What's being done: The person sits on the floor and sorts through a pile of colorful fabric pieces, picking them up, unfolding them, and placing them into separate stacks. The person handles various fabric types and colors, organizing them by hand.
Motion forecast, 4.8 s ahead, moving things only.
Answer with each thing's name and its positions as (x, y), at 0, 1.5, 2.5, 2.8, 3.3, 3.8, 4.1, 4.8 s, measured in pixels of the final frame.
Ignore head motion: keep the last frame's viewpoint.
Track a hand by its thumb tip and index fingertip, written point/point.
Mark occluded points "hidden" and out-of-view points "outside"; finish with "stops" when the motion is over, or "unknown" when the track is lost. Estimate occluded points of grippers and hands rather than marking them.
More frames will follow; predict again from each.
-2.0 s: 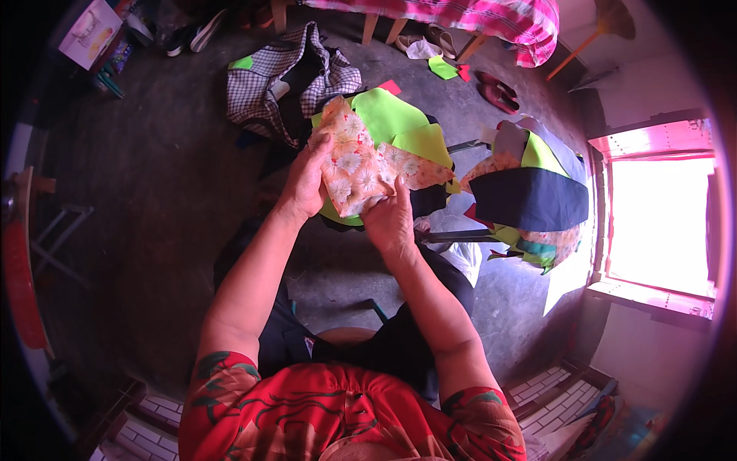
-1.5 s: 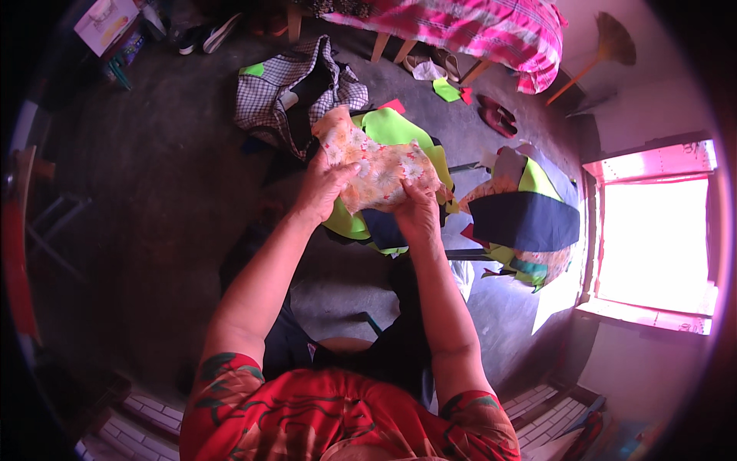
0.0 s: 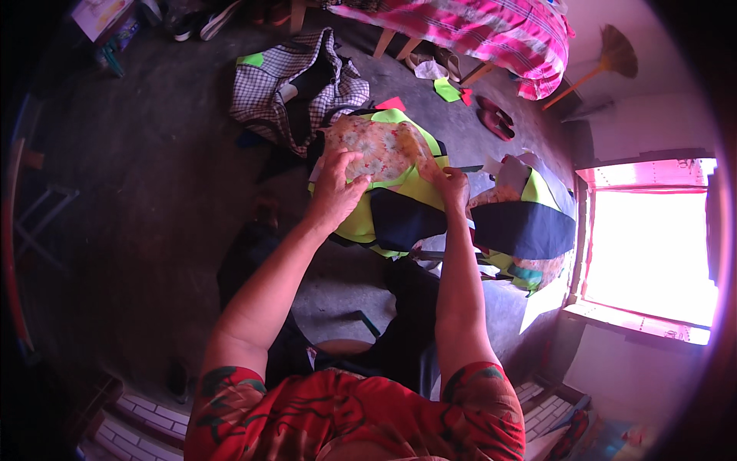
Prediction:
long navy fabric piece: (523, 229) (523, 229) (523, 229) (523, 229) (527, 230) (528, 236) (527, 239) (502, 245)
left hand: (364, 178)/(360, 157) (374, 189)/(368, 170) (367, 186)/(363, 172) (369, 187)/(364, 173) (368, 188)/(364, 174) (369, 190)/(367, 176) (375, 195)/(373, 184) (433, 246)/(428, 250)
right hand: (439, 174)/(445, 172) (396, 166)/(412, 136) (498, 257)/(500, 252) (499, 246)/(496, 248) (503, 249)/(500, 251) (493, 246)/(486, 249) (495, 247)/(489, 244) (452, 243)/(433, 246)

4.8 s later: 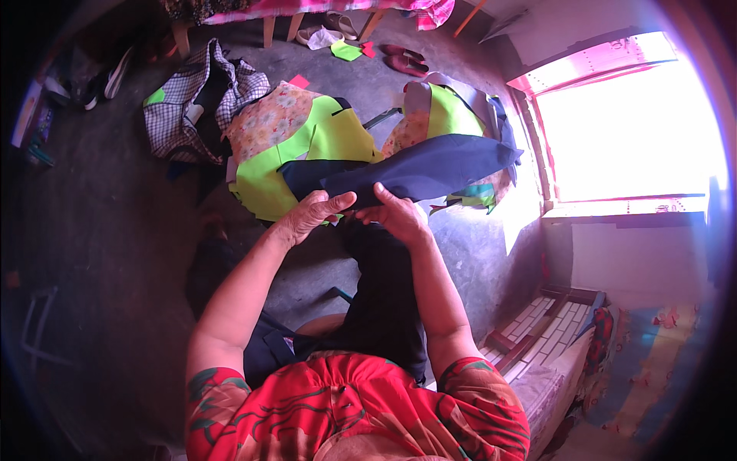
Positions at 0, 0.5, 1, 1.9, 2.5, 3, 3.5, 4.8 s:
long navy fabric piece: (424, 168) (394, 170) (363, 172) (338, 187) (352, 187) (349, 185) (338, 188) (320, 192)
lime green fabric piece: (451, 114) (451, 114) (451, 114) (420, 120) (415, 125) (411, 133) (405, 148) (387, 158)
second peach floral fabric piece: (408, 133) (408, 133) (408, 133) (408, 133) (408, 133) (408, 133) (408, 133) (449, 167)
left hand: (351, 195)/(355, 202) (309, 166)/(309, 160) (268, 172)/(260, 165) (253, 191)/(245, 194) (262, 193)/(255, 196) stops
right hand: (379, 187)/(363, 198) (414, 169)/(402, 160) (434, 171)/(425, 163) (426, 165)/(425, 155) (435, 162)/(426, 157) (422, 155)/(412, 149) (414, 164)/(405, 158) (384, 169)/(372, 164)

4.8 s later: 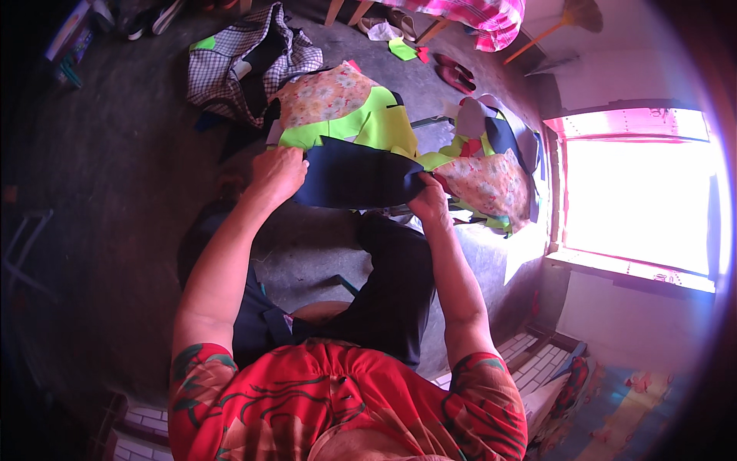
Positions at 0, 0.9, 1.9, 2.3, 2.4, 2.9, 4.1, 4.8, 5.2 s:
long navy fabric piece: (359, 176) (371, 181) (337, 106) (322, 101) (318, 99) (325, 116) (349, 114) (326, 113) (345, 117)
lime green fabric piece: (431, 161) (406, 155) (445, 84) (455, 75) (447, 73) (398, 92) (418, 103) (365, 112) (362, 103)
second peach floral fabric piece: (487, 184) (479, 183) (491, 174) (494, 171) (489, 167) (480, 168) (488, 179) stops
left hand: (305, 164)/(294, 163) (385, 188)/(380, 179) (282, 103)/(287, 101) (260, 104)/(261, 104) (256, 110)/(254, 110) (285, 133)/(272, 106) (318, 140)/(312, 123) (360, 142)/(355, 108) (354, 133)/(348, 106)
right hand: (420, 171)/(409, 163) (401, 175)/(388, 166) (440, 94)/(431, 85) (452, 78)/(449, 70) (445, 78)/(444, 70) (407, 101)/(410, 97) (429, 108)/(420, 106) (400, 108)/(391, 103) (411, 98)/(388, 105)

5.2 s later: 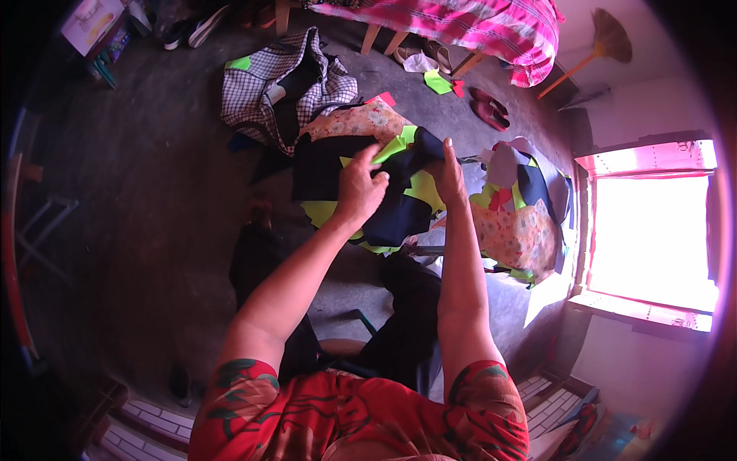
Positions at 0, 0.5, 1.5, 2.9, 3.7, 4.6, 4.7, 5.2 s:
lime green fabric piece: (395, 145) (350, 126) (360, 140) (390, 190) (433, 192) (412, 195) (407, 196) (451, 170)
left hand: (384, 176)/(380, 147) (336, 138)/(329, 130) (351, 152)/(347, 142) (367, 179)/(376, 176) (387, 186)/(385, 183) (400, 202)/(402, 174) (398, 197)/(397, 169) (388, 187)/(379, 168)
right hand: (445, 141)/(421, 147) (462, 136)/(463, 143) (449, 140)/(442, 136) (400, 194)/(398, 181) (476, 192)/(466, 177) (429, 199)/(433, 174) (427, 200)/(426, 178) (449, 181)/(473, 154)

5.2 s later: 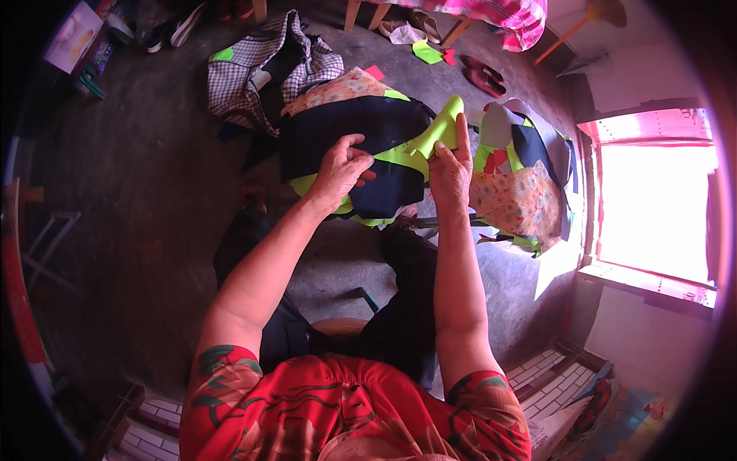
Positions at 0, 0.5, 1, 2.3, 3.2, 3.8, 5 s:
lime green fabric piece: (436, 134) (424, 129) (415, 158) (422, 147) (405, 157) (396, 172) (396, 172)
left hand: (372, 156)/(362, 139) (366, 165)/(367, 157) (364, 162)/(365, 158) (359, 162)/(360, 156) (354, 163)/(355, 157) (352, 161)/(354, 154) (357, 166)/(356, 161)
right hand: (436, 146)/(459, 116) (428, 149)/(451, 124) (422, 165)/(435, 158) (410, 155)/(416, 157) (362, 183)/(372, 153) (426, 194)/(439, 169) (560, 199)/(569, 193)

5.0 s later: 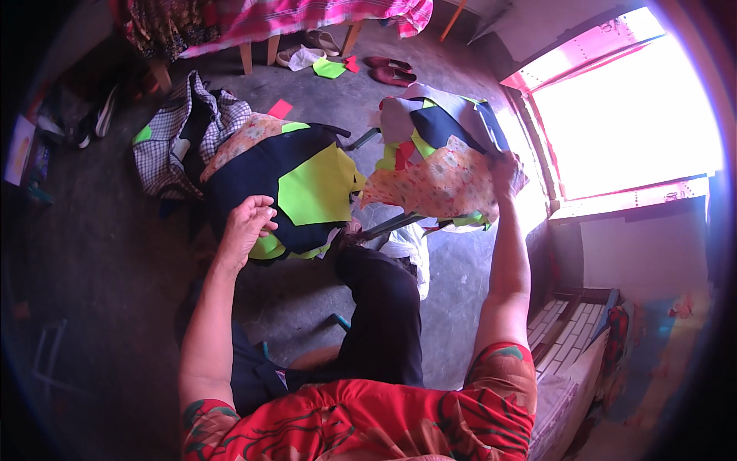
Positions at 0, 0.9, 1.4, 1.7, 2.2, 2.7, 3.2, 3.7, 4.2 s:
long gray fabric strip: (466, 115) (342, 155) (285, 173) (266, 166) (255, 171) (270, 185) (268, 189) (266, 189) (241, 185)
left hand: (272, 208)/(273, 203) (290, 202)/(315, 209) (207, 183)/(225, 162) (181, 185)/(195, 161) (163, 190)/(167, 173) (184, 192)/(186, 191) (182, 194)/(185, 193) (184, 195)/(186, 194) (196, 207)/(177, 201)
right hand: (495, 162)/(502, 152) (384, 153)/(357, 132) (358, 173)/(332, 158) (363, 167)/(344, 155) (359, 152)/(360, 136) (367, 154)/(367, 141) (370, 149)/(373, 140) (363, 145)/(365, 136) (379, 135)/(385, 123)

